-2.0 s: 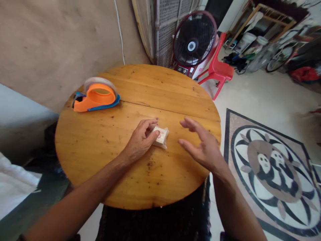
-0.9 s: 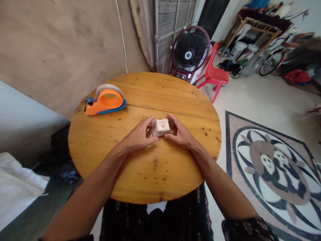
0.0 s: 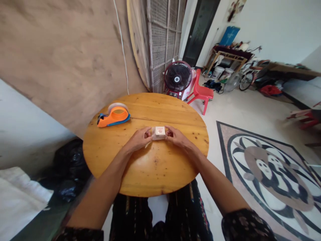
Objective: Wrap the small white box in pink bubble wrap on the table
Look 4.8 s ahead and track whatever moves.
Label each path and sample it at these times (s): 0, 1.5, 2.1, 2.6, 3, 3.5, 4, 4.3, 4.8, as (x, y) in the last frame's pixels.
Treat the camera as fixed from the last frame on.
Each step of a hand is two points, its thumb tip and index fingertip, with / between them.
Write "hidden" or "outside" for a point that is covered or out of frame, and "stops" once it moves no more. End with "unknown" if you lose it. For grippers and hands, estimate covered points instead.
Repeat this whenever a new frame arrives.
left hand: (152, 138)/(154, 130) (153, 139)/(157, 132) (152, 140)/(156, 130) (154, 139)/(158, 131) (152, 140)/(157, 131) (156, 140)/(158, 138) (160, 136)/(160, 128) stops
right hand: (165, 138)/(163, 128) (165, 141)/(162, 136) (166, 142)/(163, 131) (165, 141)/(163, 136) (165, 143)/(164, 132) (165, 142)/(163, 136) (166, 133)/(164, 127) (163, 131)/(162, 131) (163, 129)/(162, 130)

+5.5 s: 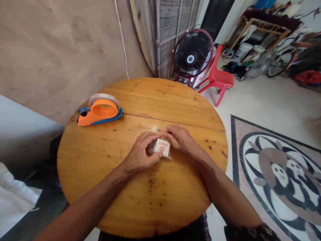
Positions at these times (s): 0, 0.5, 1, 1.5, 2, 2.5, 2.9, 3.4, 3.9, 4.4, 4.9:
right hand: (164, 134)/(166, 139) (169, 144)/(166, 147) (168, 147)/(163, 148) (167, 143)/(164, 146) (170, 141)/(164, 144) (166, 147)/(164, 143) (169, 143)/(167, 145) (166, 145)/(164, 144) (167, 138)/(166, 141) (167, 135)/(167, 139) (169, 130)/(170, 134)

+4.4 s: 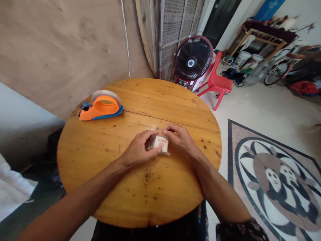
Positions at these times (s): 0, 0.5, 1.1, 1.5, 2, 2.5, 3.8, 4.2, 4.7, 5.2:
small white box with red logo: (161, 144) (161, 144) (161, 144) (161, 143) (162, 141) (160, 137) (158, 134) stops
pink bubble wrap sheet: (160, 145) (160, 144) (161, 144) (161, 144) (161, 142) (159, 139) stops
left hand: (159, 148)/(159, 134) (160, 148)/(160, 137) (161, 148)/(161, 137) (161, 146)/(161, 136) (162, 144)/(159, 132) (160, 141)/(155, 126) (156, 144)/(153, 120) (150, 145)/(148, 122) (154, 141)/(153, 123) (149, 142)/(149, 124)
right hand: (164, 132)/(164, 136) (167, 128)/(167, 132) (167, 127)/(166, 131) (165, 131)/(164, 135) (173, 125)/(167, 125) (162, 149)/(161, 124) (160, 146)/(161, 121) (166, 149)/(166, 121) (163, 142)/(161, 133) (168, 149)/(166, 125)

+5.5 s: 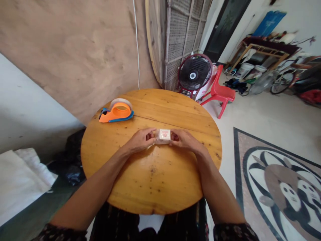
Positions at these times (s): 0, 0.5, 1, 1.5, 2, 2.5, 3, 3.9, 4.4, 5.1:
small white box with red logo: (165, 135) (164, 135) (164, 136) (161, 139) (162, 139) (159, 137) (162, 140) (161, 145) (159, 149) (160, 145)
left hand: (154, 139)/(159, 130) (155, 137)/(162, 134) (150, 141)/(156, 131) (150, 144)/(155, 144) (150, 139)/(154, 133) (158, 141)/(158, 131) (159, 146)/(159, 126) (161, 153)/(160, 126) (154, 134)/(159, 136) (161, 128)/(163, 126)
right hand: (171, 144)/(169, 137) (168, 144)/(169, 140) (169, 149)/(167, 134) (165, 148)/(163, 142) (170, 145)/(170, 133) (162, 135)/(160, 133) (163, 130)/(164, 132) (172, 115)/(172, 117) stops

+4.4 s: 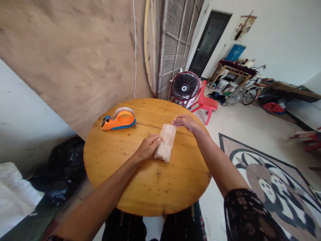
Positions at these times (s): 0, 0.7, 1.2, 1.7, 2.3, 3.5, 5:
pink bubble wrap sheet: (166, 143) (165, 143) (165, 141) (165, 141) (167, 142) (169, 138) (161, 152)
left hand: (160, 139)/(163, 141) (165, 133)/(166, 132) (165, 131)/(166, 129) (163, 132)/(165, 129) (161, 133)/(164, 129) (164, 137)/(160, 138) (158, 131)/(153, 136)
right hand: (173, 121)/(175, 122) (172, 123)/(173, 123) (177, 113)/(178, 117) (173, 128)/(175, 130) (176, 130)/(175, 134) (178, 130)/(180, 136) (177, 136)/(176, 134)

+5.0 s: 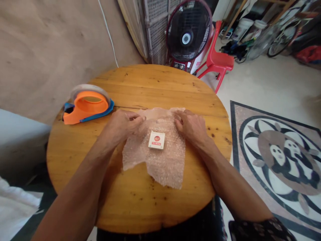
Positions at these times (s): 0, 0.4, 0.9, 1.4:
left hand: (144, 117)/(139, 127) (149, 118)/(153, 115) (152, 126)/(164, 121) (156, 126)/(165, 122)
right hand: (177, 119)/(176, 115) (175, 120)/(174, 117) (175, 118)/(174, 113) (173, 124)/(169, 122)

